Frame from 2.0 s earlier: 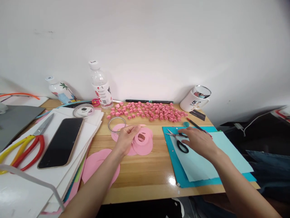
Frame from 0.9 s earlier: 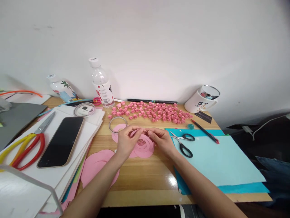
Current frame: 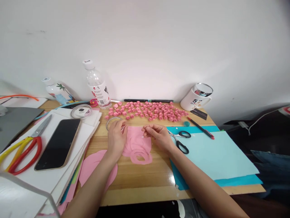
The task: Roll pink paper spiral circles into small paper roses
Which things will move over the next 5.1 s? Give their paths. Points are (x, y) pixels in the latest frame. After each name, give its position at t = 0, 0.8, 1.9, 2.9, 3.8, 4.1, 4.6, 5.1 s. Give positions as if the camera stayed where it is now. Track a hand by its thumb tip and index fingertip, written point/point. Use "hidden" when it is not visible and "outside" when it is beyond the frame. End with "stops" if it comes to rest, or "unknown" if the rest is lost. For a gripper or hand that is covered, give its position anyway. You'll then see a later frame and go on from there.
pink paper spiral: (141, 150) (142, 152) (164, 151) (164, 147) (154, 149) (151, 149) stops
pink paper spiral: (130, 134) (127, 137) (138, 139) (136, 130) (141, 139) (139, 142) stops
thin metal ring: (115, 125) (94, 133) stops
left hand: (127, 126)/(128, 124) (115, 128)/(115, 122) (136, 130)/(136, 132) (127, 120)/(128, 125) (146, 133)/(142, 130) (143, 131)/(142, 132) (145, 133)/(144, 136) (142, 131)/(142, 133)
right hand: (147, 128)/(145, 131) (146, 128)/(146, 130) (173, 129)/(169, 131) (170, 125)/(168, 125) (147, 128)/(144, 129) (146, 130)/(146, 132) (146, 132)/(146, 129) (146, 132)/(146, 125)

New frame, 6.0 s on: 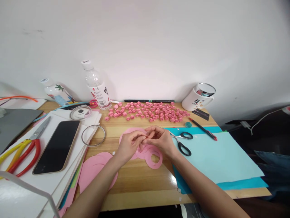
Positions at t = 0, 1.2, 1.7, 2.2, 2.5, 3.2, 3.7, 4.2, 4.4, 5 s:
pink paper spiral: (153, 153) (152, 160) (151, 158) (151, 153) (151, 152) (152, 151) stops
pink paper spiral: (137, 139) (135, 138) (136, 143) (138, 143) (138, 143) (141, 144) stops
left hand: (144, 137)/(147, 140) (149, 147)/(148, 152) (144, 136)/(144, 144) (147, 136)/(145, 150) (146, 136)/(149, 143) (144, 134)/(148, 137) (143, 134)/(143, 142) stops
right hand: (144, 143)/(146, 132) (141, 151)/(137, 138) (146, 138)/(143, 136) (153, 131)/(151, 132) (151, 130)/(152, 128) (150, 132)/(153, 129) (149, 134)/(152, 133) (149, 133)/(148, 130) stops

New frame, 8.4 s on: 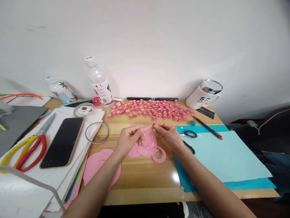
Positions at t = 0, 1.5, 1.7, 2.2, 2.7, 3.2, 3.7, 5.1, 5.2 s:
pink paper spiral: (152, 144) (149, 139) (149, 139) (150, 138) (150, 138) (149, 137) (148, 138) (147, 134) (147, 134)
left hand: (144, 130)/(144, 138) (145, 130)/(145, 137) (145, 130)/(145, 138) (144, 130)/(143, 138) (144, 129)/(146, 134) (144, 129)/(145, 135) (143, 129)/(146, 131) (143, 130)/(142, 139) (143, 130)/(142, 139)

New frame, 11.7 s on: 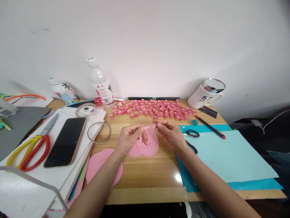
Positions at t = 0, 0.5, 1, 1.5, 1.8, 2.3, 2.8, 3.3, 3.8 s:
left hand: (145, 128)/(147, 138) (145, 129)/(149, 128) (145, 128)/(149, 127) (146, 129)/(149, 127) (147, 130)/(149, 127) (147, 129)/(149, 127) (149, 131)/(151, 128) stops

